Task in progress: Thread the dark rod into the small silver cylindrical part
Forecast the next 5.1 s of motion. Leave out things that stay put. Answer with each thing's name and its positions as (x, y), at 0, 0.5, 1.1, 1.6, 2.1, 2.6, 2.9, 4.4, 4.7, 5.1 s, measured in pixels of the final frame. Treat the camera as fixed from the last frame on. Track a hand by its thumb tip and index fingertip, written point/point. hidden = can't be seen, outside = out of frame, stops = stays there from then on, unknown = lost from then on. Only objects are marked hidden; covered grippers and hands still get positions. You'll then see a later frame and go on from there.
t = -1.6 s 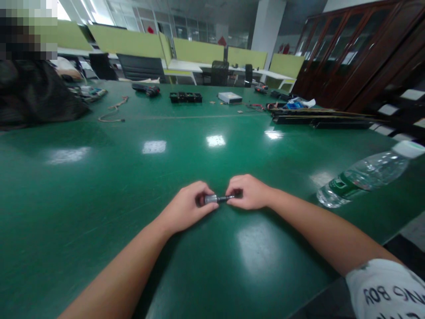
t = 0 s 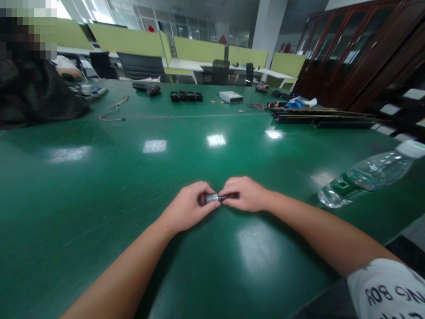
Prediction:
dark rod-shaped cap: (230, 196) (230, 196) (233, 196) (236, 193) (242, 190) (230, 196) (230, 196) (233, 196) (235, 194) (243, 189)
right hand: (225, 202)/(219, 201) (227, 202)/(221, 201) (226, 204)/(224, 200) (231, 201)/(229, 199) (239, 199)/(238, 196) (226, 204)/(220, 201) (225, 203)/(219, 201) (226, 204)/(225, 200) (229, 203)/(228, 200) (240, 197)/(238, 195)

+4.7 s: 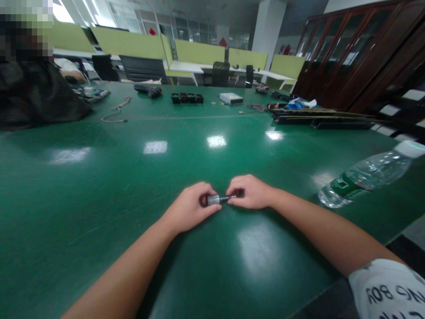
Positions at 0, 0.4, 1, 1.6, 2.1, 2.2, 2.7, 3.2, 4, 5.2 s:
dark rod-shaped cap: (236, 194) (244, 189) (232, 195) (231, 196) (233, 197) (232, 197) (234, 196) (236, 194) (233, 194) (234, 197)
right hand: (230, 203)/(229, 200) (241, 197)/(239, 195) (225, 204)/(221, 200) (226, 203)/(222, 201) (228, 203)/(223, 201) (228, 203)/(224, 201) (228, 203)/(226, 201) (230, 203)/(229, 200) (228, 204)/(225, 199) (229, 204)/(224, 201)

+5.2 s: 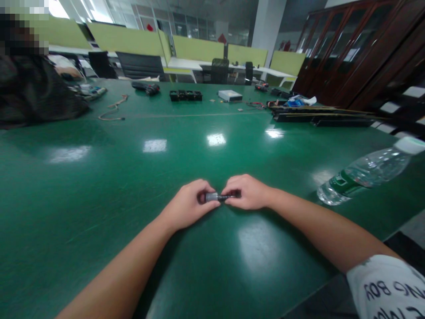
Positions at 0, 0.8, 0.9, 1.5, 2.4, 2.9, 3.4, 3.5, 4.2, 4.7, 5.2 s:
dark rod-shaped cap: (232, 195) (238, 192) (242, 190) (228, 195) (230, 195) (233, 194) (234, 194) (236, 193) (244, 187) (230, 195) (230, 196)
right hand: (227, 202)/(223, 199) (233, 201)/(232, 199) (237, 199)/(237, 197) (223, 203)/(221, 200) (225, 201)/(221, 199) (229, 202)/(224, 200) (230, 201)/(227, 199) (230, 200)/(228, 198) (240, 197)/(239, 194) (225, 203)/(220, 199) (225, 202)/(219, 200)

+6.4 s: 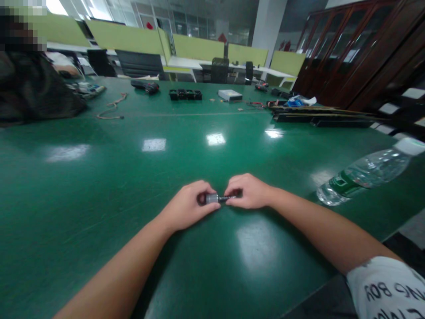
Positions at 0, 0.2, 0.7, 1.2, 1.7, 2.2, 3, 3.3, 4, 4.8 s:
dark rod-shaped cap: (234, 194) (236, 193) (244, 189) (231, 196) (228, 196) (230, 195) (233, 194) (234, 193) (244, 187) (228, 195)
right hand: (227, 203)/(226, 200) (230, 203)/(229, 200) (240, 199)/(239, 196) (227, 205)/(222, 200) (224, 203)/(219, 199) (225, 202)/(221, 200) (227, 202)/(225, 200) (228, 202)/(227, 199) (241, 197)/(239, 194) (224, 203)/(218, 200)

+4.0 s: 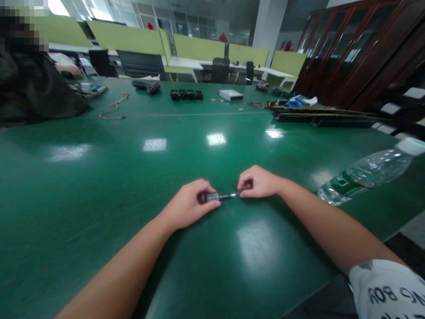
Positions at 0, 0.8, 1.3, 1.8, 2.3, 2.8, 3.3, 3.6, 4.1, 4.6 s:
dark rod-shaped cap: (245, 186) (229, 195) (231, 194) (233, 194) (234, 193) (238, 192) (246, 186) (240, 189) (230, 194) (230, 194)
right hand: (241, 196)/(240, 194) (225, 202)/(219, 199) (226, 201)/(221, 199) (228, 201)/(224, 199) (228, 202)/(227, 199) (232, 201)/(231, 199) (242, 196)/(242, 192) (233, 200)/(232, 197) (226, 202)/(220, 198) (225, 201)/(220, 199)

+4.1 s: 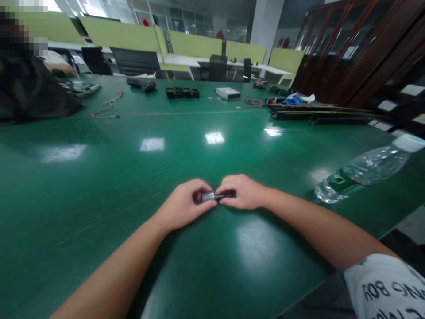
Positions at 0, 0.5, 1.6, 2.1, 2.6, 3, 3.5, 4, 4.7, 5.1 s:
dark rod-shaped cap: (226, 194) (226, 194) (229, 193) (243, 184) (230, 191) (225, 195) (225, 194) (228, 194) (233, 192) (238, 186)
right hand: (222, 202)/(216, 198) (221, 201)/(216, 199) (224, 201)/(222, 199) (239, 193)/(239, 191) (225, 201)/(223, 199) (222, 201)/(215, 200) (222, 201)/(215, 200) (224, 201)/(218, 199) (229, 198)/(227, 197) (234, 197)/(232, 194)

